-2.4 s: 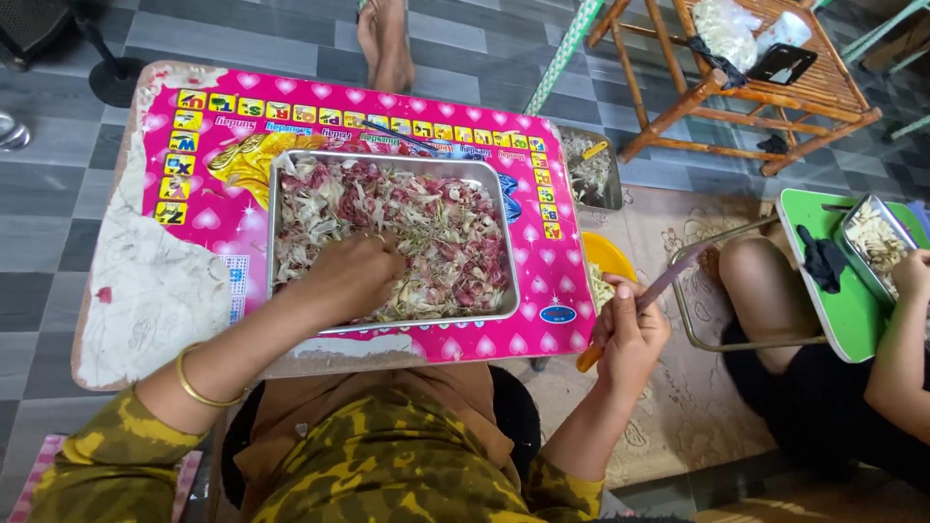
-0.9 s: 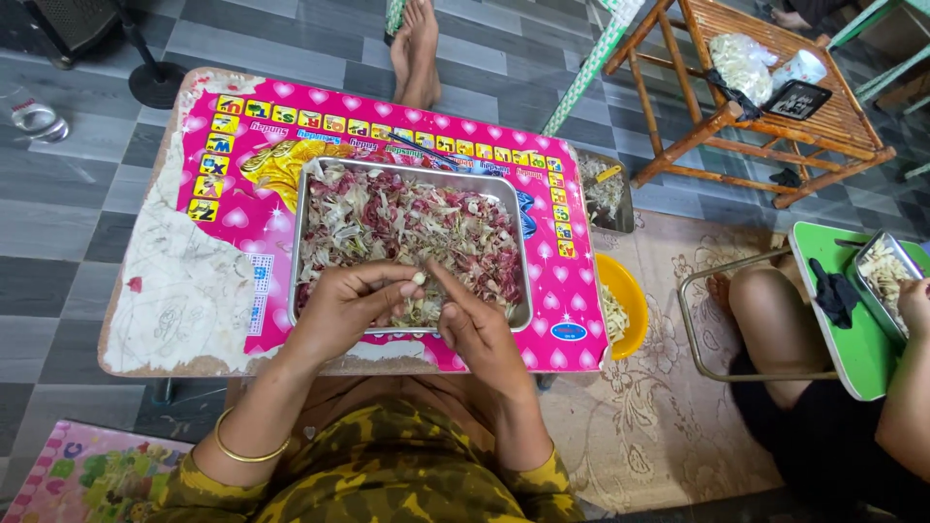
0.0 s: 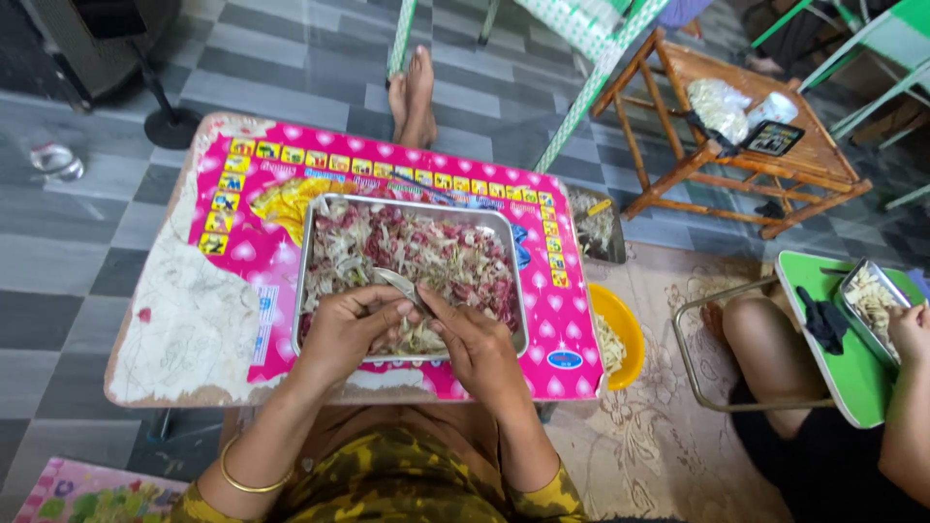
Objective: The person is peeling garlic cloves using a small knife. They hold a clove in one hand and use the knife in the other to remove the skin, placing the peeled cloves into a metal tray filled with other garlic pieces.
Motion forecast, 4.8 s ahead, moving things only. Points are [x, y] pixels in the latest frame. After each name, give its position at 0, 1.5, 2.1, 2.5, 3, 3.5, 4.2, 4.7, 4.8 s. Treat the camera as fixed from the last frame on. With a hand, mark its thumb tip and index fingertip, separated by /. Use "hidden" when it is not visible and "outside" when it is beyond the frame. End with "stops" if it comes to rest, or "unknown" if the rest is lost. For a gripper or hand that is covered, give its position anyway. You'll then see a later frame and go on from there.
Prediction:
small knife with yellow handle: [423, 305] [430, 310] [423, 290] [461, 281] [427, 307] [432, 301] [435, 312] stops
garlic clove: [408, 305] [404, 303] [407, 282] [401, 274] [403, 296] [415, 300] [406, 302] [420, 301] [418, 299]
left hand: [410, 306]/[414, 299] [406, 305]/[412, 300] [404, 291]/[406, 278] [388, 280]/[400, 266] [403, 299]/[404, 281] [415, 306]/[416, 293] [406, 303]/[416, 289] [413, 305]/[424, 292] [413, 305]/[424, 295]
right hand: [437, 327]/[421, 295] [438, 326]/[419, 289] [428, 304]/[411, 270] [462, 292]/[449, 282] [434, 324]/[423, 284] [436, 321]/[423, 282] [436, 324]/[421, 278] [448, 328]/[428, 288] [448, 329]/[427, 288]

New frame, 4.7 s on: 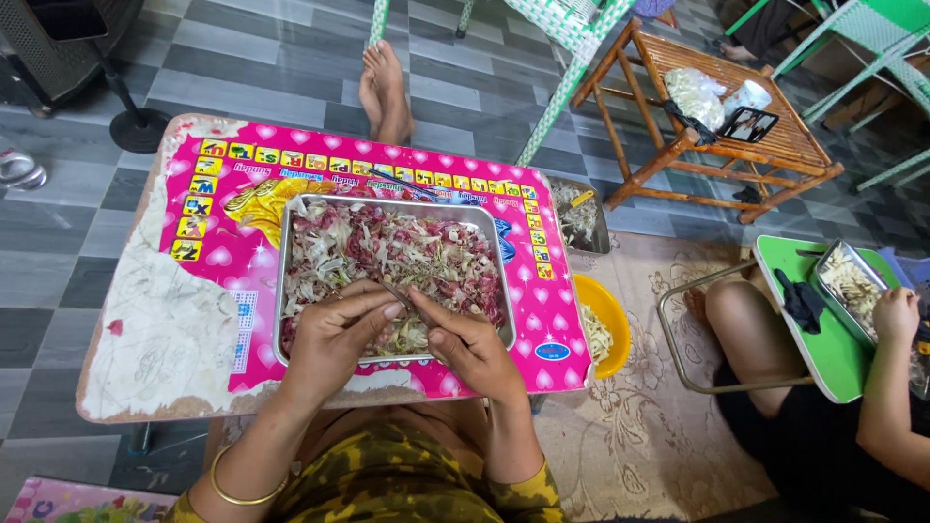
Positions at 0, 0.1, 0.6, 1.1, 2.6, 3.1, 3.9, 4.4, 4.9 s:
small knife with yellow handle: [421, 312] [422, 311] [419, 314] [473, 280] [438, 323] [432, 317] [434, 317] [427, 325] [440, 307]
left hand: [394, 308]/[405, 295] [394, 309]/[406, 298] [392, 312]/[406, 300] [392, 328]/[408, 313] [404, 299]/[400, 293] [403, 297]/[399, 295] [404, 311]/[399, 288] [397, 315]/[377, 269] [405, 307]/[389, 269]
right hand: [430, 331]/[408, 291] [431, 332]/[408, 291] [428, 333]/[409, 300] [466, 286]/[461, 254] [447, 317]/[425, 280] [432, 329]/[423, 280] [439, 328]/[439, 276] [429, 343]/[419, 299] [445, 315]/[435, 281]

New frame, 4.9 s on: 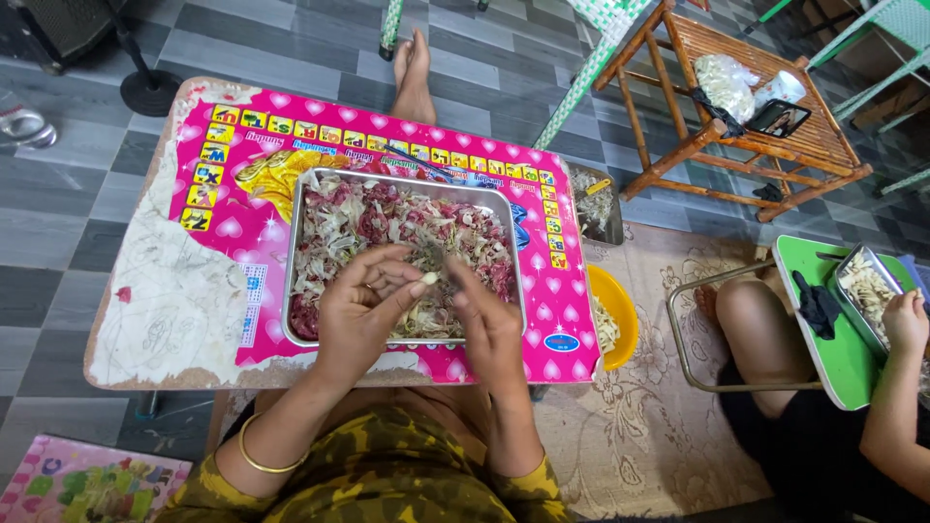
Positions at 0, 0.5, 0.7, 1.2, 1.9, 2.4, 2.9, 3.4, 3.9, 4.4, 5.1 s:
small knife with yellow handle: [453, 291] [438, 299] [426, 294] [440, 302] [441, 305] [463, 287] [427, 319] [409, 321] [420, 305] [421, 308] [416, 301]
garlic clove: [427, 279] [401, 276] [401, 280] [417, 287] [412, 283] [401, 272] [392, 258] [384, 273] [402, 286] [398, 292] [391, 287]
left hand: [417, 290]/[403, 249] [396, 278]/[405, 259] [398, 283]/[408, 266] [404, 289]/[413, 278] [401, 293]/[411, 274] [388, 287]/[405, 254] [386, 268]/[382, 246] [374, 275]/[381, 250] [392, 302]/[402, 279] [393, 295]/[399, 278] [390, 286]/[398, 274]
right hand: [458, 300]/[449, 264] [439, 315]/[447, 261] [430, 314]/[417, 271] [448, 320]/[429, 274] [445, 323]/[430, 270] [478, 298]/[460, 263] [440, 313]/[412, 270] [416, 338]/[400, 287] [427, 326]/[407, 274] [431, 326]/[404, 280] [418, 316]/[405, 265]

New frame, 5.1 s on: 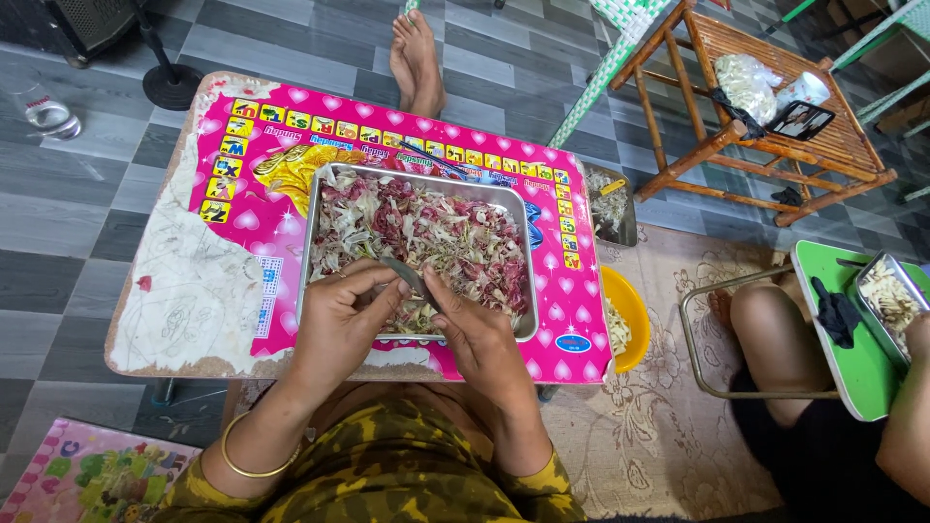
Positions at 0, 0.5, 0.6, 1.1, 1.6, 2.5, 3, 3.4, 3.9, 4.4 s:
small knife with yellow handle: [430, 298] [456, 280] [479, 255] [494, 253] [448, 295] [446, 302] [468, 297] [451, 308] [462, 301] [453, 305]
garlic clove: [405, 283] [417, 256] [418, 258] [423, 263] [428, 269] [428, 288] [422, 275] [426, 289] [434, 279] [425, 286]
left hand: [404, 283]/[413, 271] [407, 266]/[421, 255] [429, 290]/[433, 291] [468, 310]/[486, 301] [421, 276]/[422, 261] [424, 288]/[431, 280] [419, 282]/[424, 267] [419, 288]/[426, 281] [430, 291]/[436, 279] [423, 285]/[431, 271]
right hand: [432, 313]/[421, 262] [463, 271]/[457, 231] [492, 232]/[475, 203] [506, 231]/[476, 225] [456, 307]/[442, 259] [453, 324]/[441, 279] [482, 308]/[470, 257] [458, 327]/[441, 274] [478, 302]/[450, 264] [458, 322]/[445, 271]

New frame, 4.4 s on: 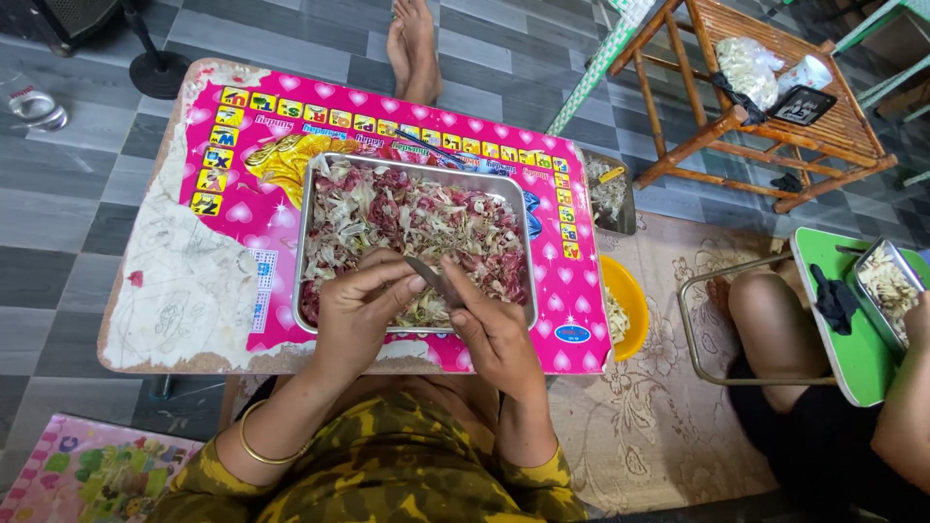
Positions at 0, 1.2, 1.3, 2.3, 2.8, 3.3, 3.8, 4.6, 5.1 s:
right hand: [456, 315]/[442, 263] [446, 316]/[437, 263] [443, 317]/[432, 266] [450, 303]/[439, 260] [444, 317]/[441, 262] [441, 307]/[428, 262] [471, 282]/[441, 248] [438, 309]/[425, 258] [459, 301]/[436, 263]

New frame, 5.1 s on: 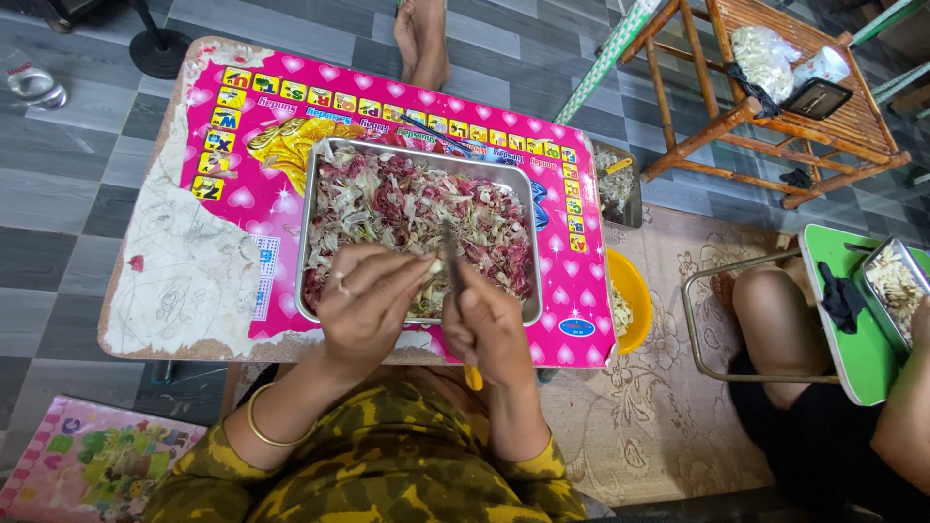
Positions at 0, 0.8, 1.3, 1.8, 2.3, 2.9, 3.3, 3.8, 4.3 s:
small knife with yellow handle: [458, 291] [451, 295] [445, 290] [452, 289] [452, 307] [455, 313] [458, 299] [491, 258] [458, 288]
garlic clove: [434, 267] [427, 265] [425, 278] [432, 260] [435, 280] [425, 296] [432, 282] [423, 253] [429, 244]
left hand: [423, 270]/[430, 262] [418, 268]/[430, 256] [421, 272]/[431, 262] [424, 266]/[435, 262] [424, 283]/[425, 280] [426, 290]/[428, 293] [424, 292]/[428, 281] [410, 251]/[426, 231] [420, 247]/[424, 233]
right hand: [467, 293]/[443, 254] [452, 310]/[445, 260] [450, 303]/[441, 262] [460, 292]/[441, 254] [456, 321]/[440, 269] [462, 330]/[438, 283] [466, 302]/[448, 264] [492, 255]/[487, 218] [462, 293]/[437, 253]

